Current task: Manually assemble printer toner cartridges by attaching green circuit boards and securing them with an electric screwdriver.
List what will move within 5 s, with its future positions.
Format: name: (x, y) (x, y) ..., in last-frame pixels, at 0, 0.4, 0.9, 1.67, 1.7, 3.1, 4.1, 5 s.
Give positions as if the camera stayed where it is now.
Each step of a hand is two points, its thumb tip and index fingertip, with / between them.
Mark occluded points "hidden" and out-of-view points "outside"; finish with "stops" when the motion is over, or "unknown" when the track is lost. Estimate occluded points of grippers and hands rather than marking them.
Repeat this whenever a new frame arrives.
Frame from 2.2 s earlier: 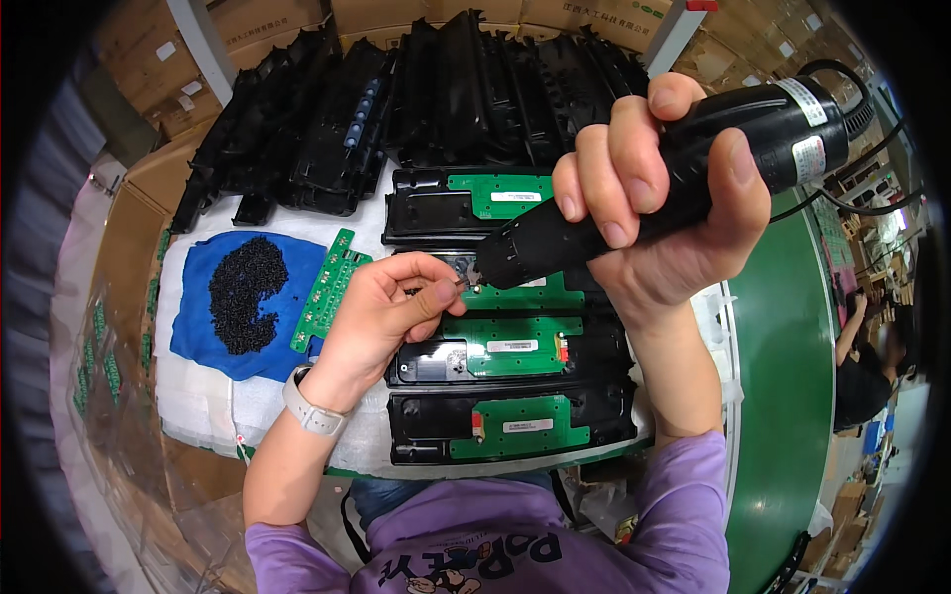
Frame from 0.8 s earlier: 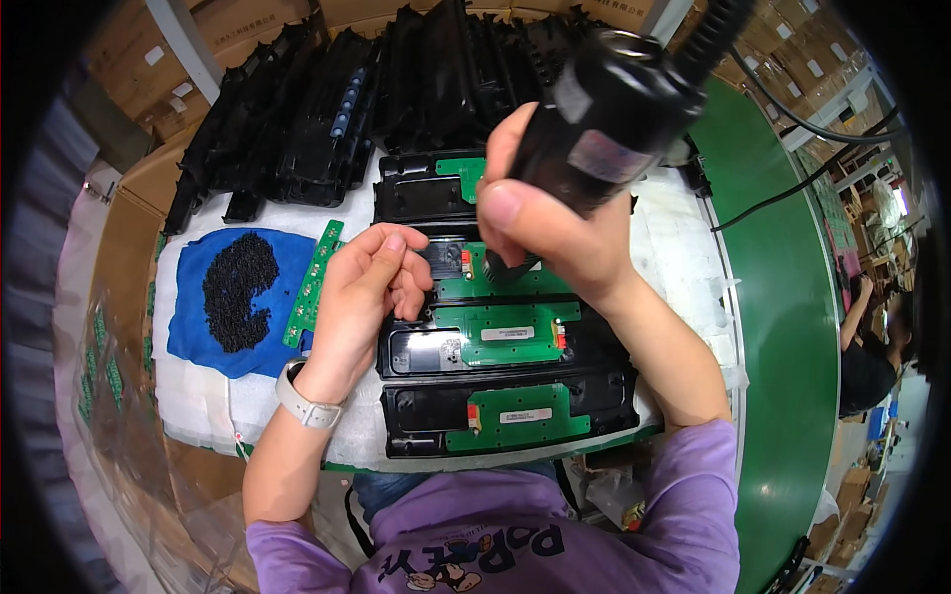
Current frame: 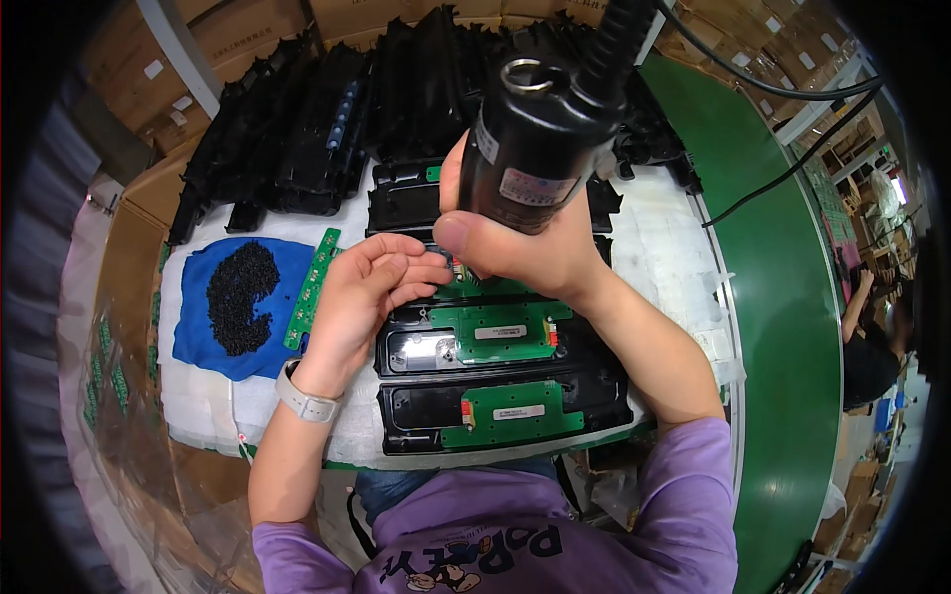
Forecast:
black electric screwdriver: (523, 166) (633, 148) (649, 162) (637, 158) (635, 159) (660, 177) (631, 191) (560, 161)
left hand: (401, 245)/(422, 245) (408, 250)/(429, 274) (433, 280)/(435, 273) (403, 251)/(422, 264) (384, 241)/(407, 252) (426, 265)/(442, 269) (438, 288)/(452, 287) (400, 247)/(428, 255)
right hand: (438, 231)/(450, 204) (641, 117)/(547, 94) (742, 117)/(641, 69) (685, 146)/(588, 108) (637, 162)/(561, 131) (771, 170)/(669, 105) (736, 139)/(642, 89) (475, 202)/(476, 182)

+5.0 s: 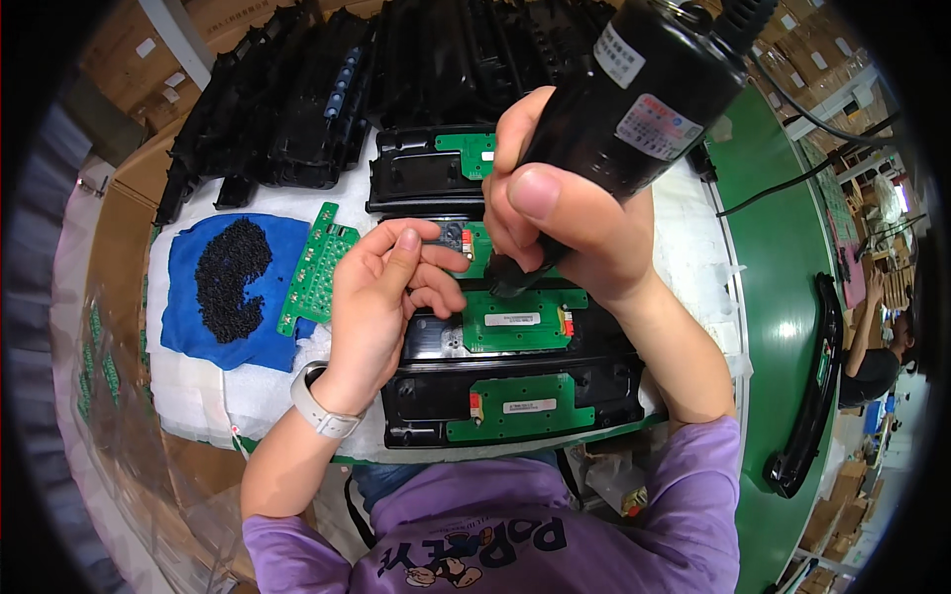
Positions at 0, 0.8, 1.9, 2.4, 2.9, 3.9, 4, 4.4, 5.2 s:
black electric screwdriver: (609, 141) (676, 160) (627, 160) (594, 197) (720, 180) (728, 168) (739, 151) (675, 138) (723, 153)
left hand: (406, 226)/(437, 234) (459, 265)/(458, 267) (399, 233)/(426, 224) (409, 225)/(433, 235) (453, 255)/(459, 265) (462, 263)/(479, 267) (422, 234)/(446, 235) (404, 237)/(410, 226) (396, 221)/(416, 236)
right hand: (512, 180)/(506, 156) (689, 144)/(588, 108) (529, 224)/(507, 175) (477, 305)/(493, 254) (818, 161)/(716, 86) (788, 119)/(723, 84) (749, 127)/(671, 98) (601, 153)/(593, 156) (677, 174)/(629, 133)

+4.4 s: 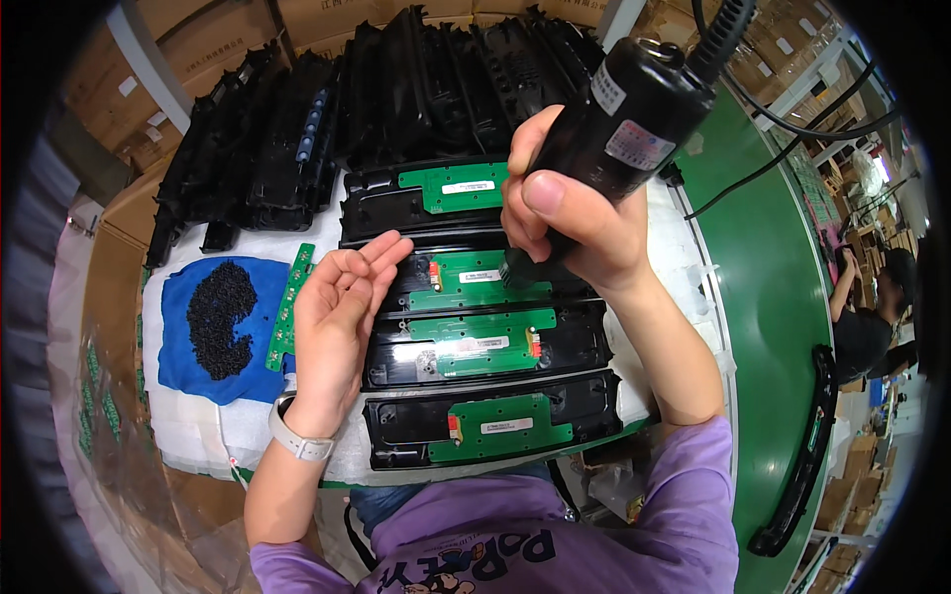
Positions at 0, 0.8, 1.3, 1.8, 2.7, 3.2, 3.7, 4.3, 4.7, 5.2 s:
black electric screwdriver: (602, 156) (643, 164) (695, 209) (673, 226) (655, 233) (646, 238) (651, 235) (649, 250) (668, 239) (653, 240)
left hand: (373, 273)/(376, 263) (364, 259)/(384, 271) (432, 305)/(434, 308) (442, 318)/(438, 325) (386, 283)/(391, 274) (387, 266)/(405, 264) (380, 263)/(398, 274) (410, 281)/(407, 276) (452, 319)/(454, 321) (457, 328)/(458, 329)
right hand: (526, 183)/(527, 184) (590, 194)/(551, 160) (804, 220)/(687, 125) (791, 238)/(662, 148) (558, 283)/(566, 230) (530, 282)/(550, 239) (553, 273)/(565, 234) (577, 274)/(582, 226) (759, 194)/(701, 163) (734, 193)/(674, 168)

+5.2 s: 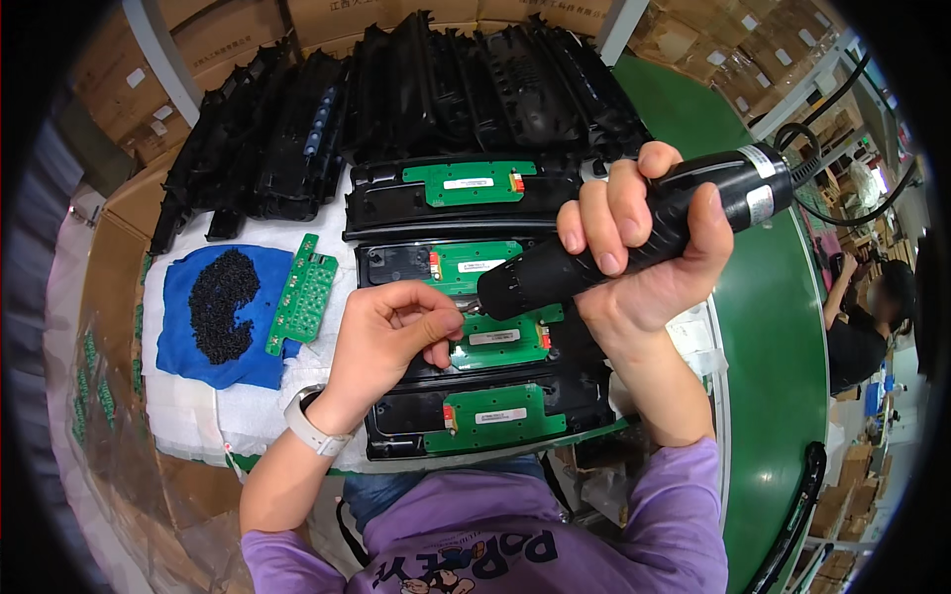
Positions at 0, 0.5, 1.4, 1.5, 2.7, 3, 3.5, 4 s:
black electric screwdriver: (642, 226) (623, 156) (571, 138) (594, 148) (623, 201) (627, 203) (595, 181) hidden
left hand: (454, 316)/(456, 317) (403, 279)/(420, 263) (406, 269)/(427, 247) (390, 257)/(426, 241) (435, 300)/(450, 284) (436, 314)/(449, 292) (416, 304)/(417, 251) (216, 311)/(205, 314)
right hand: (718, 182)/(660, 158) (593, 127)/(578, 127) (516, 144)/(516, 139) (593, 132)/(539, 122) (739, 182)/(634, 120) (749, 187)/(640, 122) (673, 112)/(587, 87) unknown

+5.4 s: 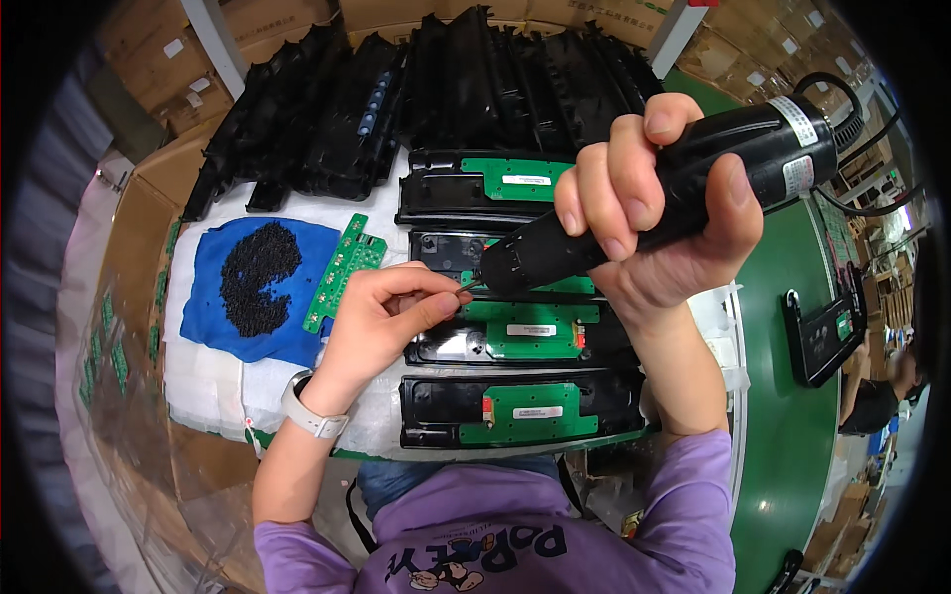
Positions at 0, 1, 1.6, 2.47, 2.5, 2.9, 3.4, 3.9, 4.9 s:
black electric screwdriver: (661, 190) (587, 184) (520, 189) (517, 177) (513, 175) (634, 186) (630, 201) (620, 201) (603, 268)
left hand: (452, 297)/(462, 292) (428, 292)/(430, 282) (432, 295)/(446, 283) (442, 296)/(449, 288) (442, 296)/(448, 287) (436, 294)/(442, 282) (436, 301)/(441, 283) (433, 306)/(440, 290) (461, 322)/(463, 306)
right hand: (744, 164)/(669, 108) (516, 210)/(497, 179) (428, 258)/(447, 217) (433, 238)/(445, 214) (429, 241)/(442, 215) (653, 171)/(556, 136) (686, 153)/(609, 117) (673, 126)/(614, 130) (495, 347)/(517, 287)

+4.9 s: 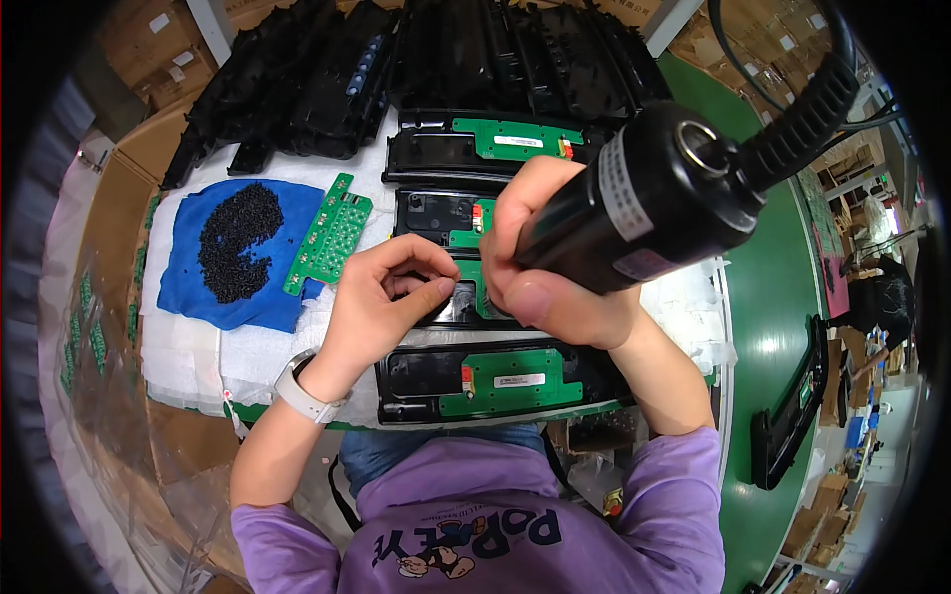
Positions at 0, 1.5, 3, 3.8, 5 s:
black electric screwdriver: (612, 215) (696, 221) (727, 251) (710, 192) (680, 162)
left hand: (452, 282)/(454, 265) (258, 232)/(236, 215) (494, 297)/(493, 292) (482, 273)/(487, 268) (476, 285)/(485, 277)
right hand: (499, 293)/(520, 234) (662, 248)/(621, 198) (806, 244)/(765, 191) (699, 155)/(672, 168) (636, 152)/(618, 149)

